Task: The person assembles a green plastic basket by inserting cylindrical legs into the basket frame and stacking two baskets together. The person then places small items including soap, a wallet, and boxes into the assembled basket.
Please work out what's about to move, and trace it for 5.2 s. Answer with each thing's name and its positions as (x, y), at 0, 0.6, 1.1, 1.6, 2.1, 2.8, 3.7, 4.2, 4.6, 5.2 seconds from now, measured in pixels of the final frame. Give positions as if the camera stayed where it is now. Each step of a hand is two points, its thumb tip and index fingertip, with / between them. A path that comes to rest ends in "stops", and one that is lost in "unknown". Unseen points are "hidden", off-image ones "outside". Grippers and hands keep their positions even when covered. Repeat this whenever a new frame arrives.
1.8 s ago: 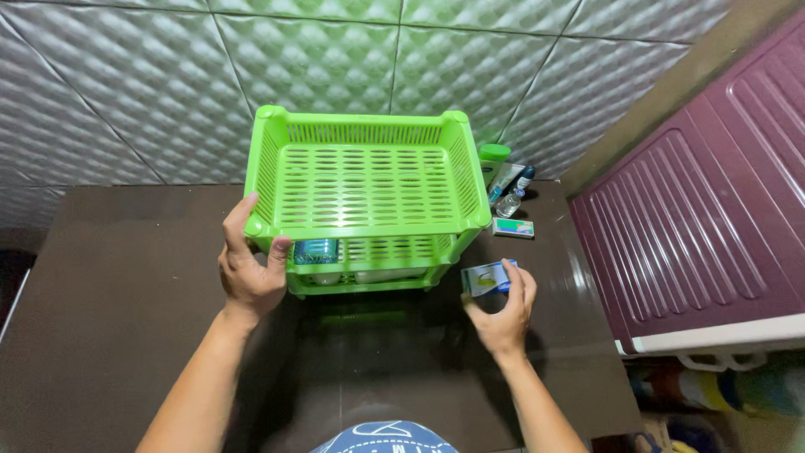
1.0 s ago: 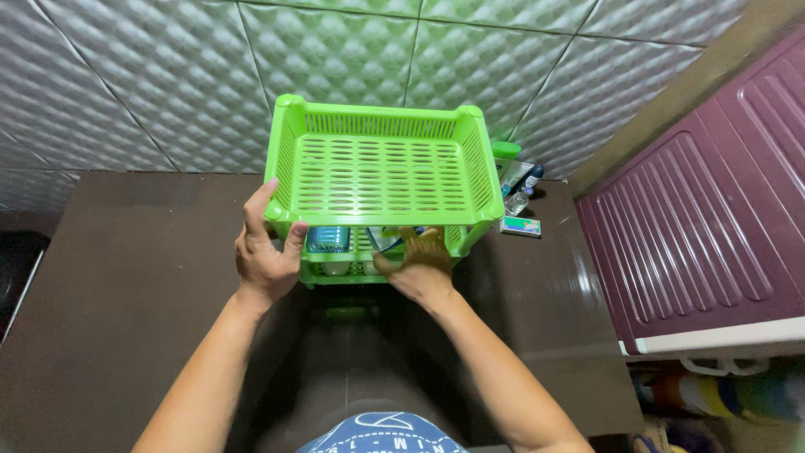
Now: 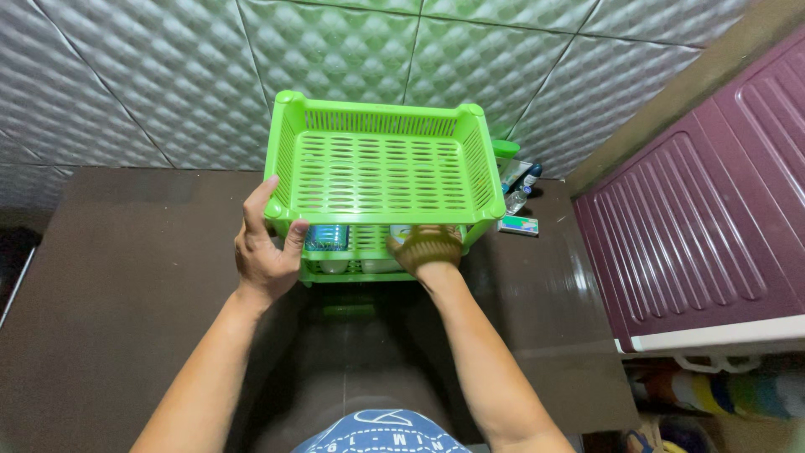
small green and white box: (518, 225) (518, 225) (518, 225) (519, 224) (513, 241) (410, 262) hidden hidden hidden hidden
right hand: (387, 238)/(417, 204) (384, 234)/(410, 208) (483, 285)/(490, 278) (516, 240)/(537, 210) (517, 257)/(523, 238) (430, 278)/(429, 249) (408, 190)/(416, 178) (398, 247)/(399, 200) (398, 239)/(393, 203) (401, 201)/(406, 180)

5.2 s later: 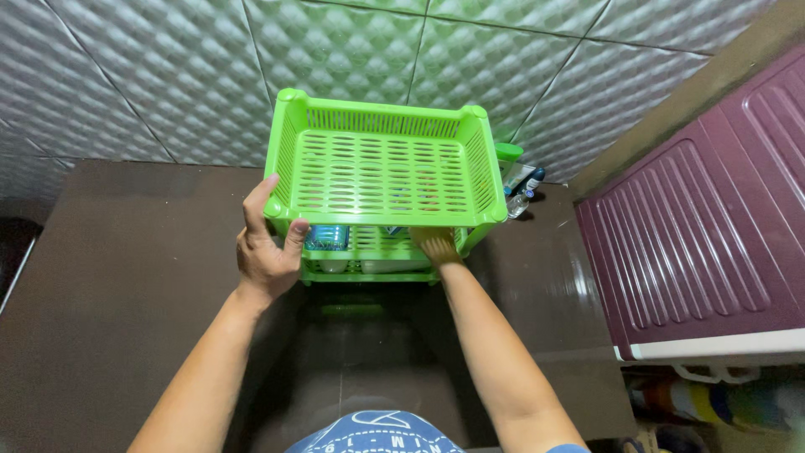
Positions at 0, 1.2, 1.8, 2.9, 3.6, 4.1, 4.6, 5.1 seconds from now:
blue and white soap box: (400, 232) (407, 235) (434, 229) stops
small white and yellow-green container: hidden hidden hidden (452, 277) (374, 231) (378, 229) stops
right hand: (404, 203)/(410, 182) (393, 230)/(409, 207) (493, 250)/(500, 229) (453, 292)/(461, 269) (406, 194)/(404, 202) (386, 234)/(396, 227) (517, 244)/(535, 231) (507, 214)/(530, 195)

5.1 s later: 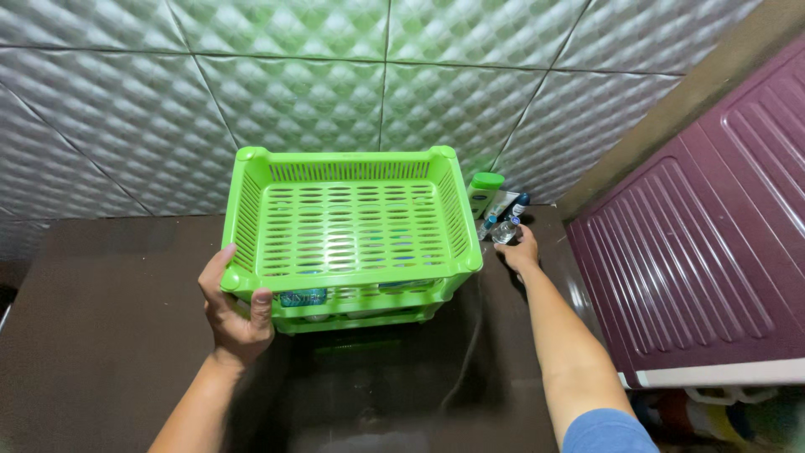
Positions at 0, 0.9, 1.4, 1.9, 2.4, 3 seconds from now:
clear bottle with blue cap: (506, 232) (559, 220) (461, 218) (441, 232) stops
right hand: (495, 246)/(516, 224) (547, 222)/(554, 217) (460, 241)/(458, 199) (439, 255)/(435, 218) (510, 192)/(502, 159) (490, 198)/(490, 170)

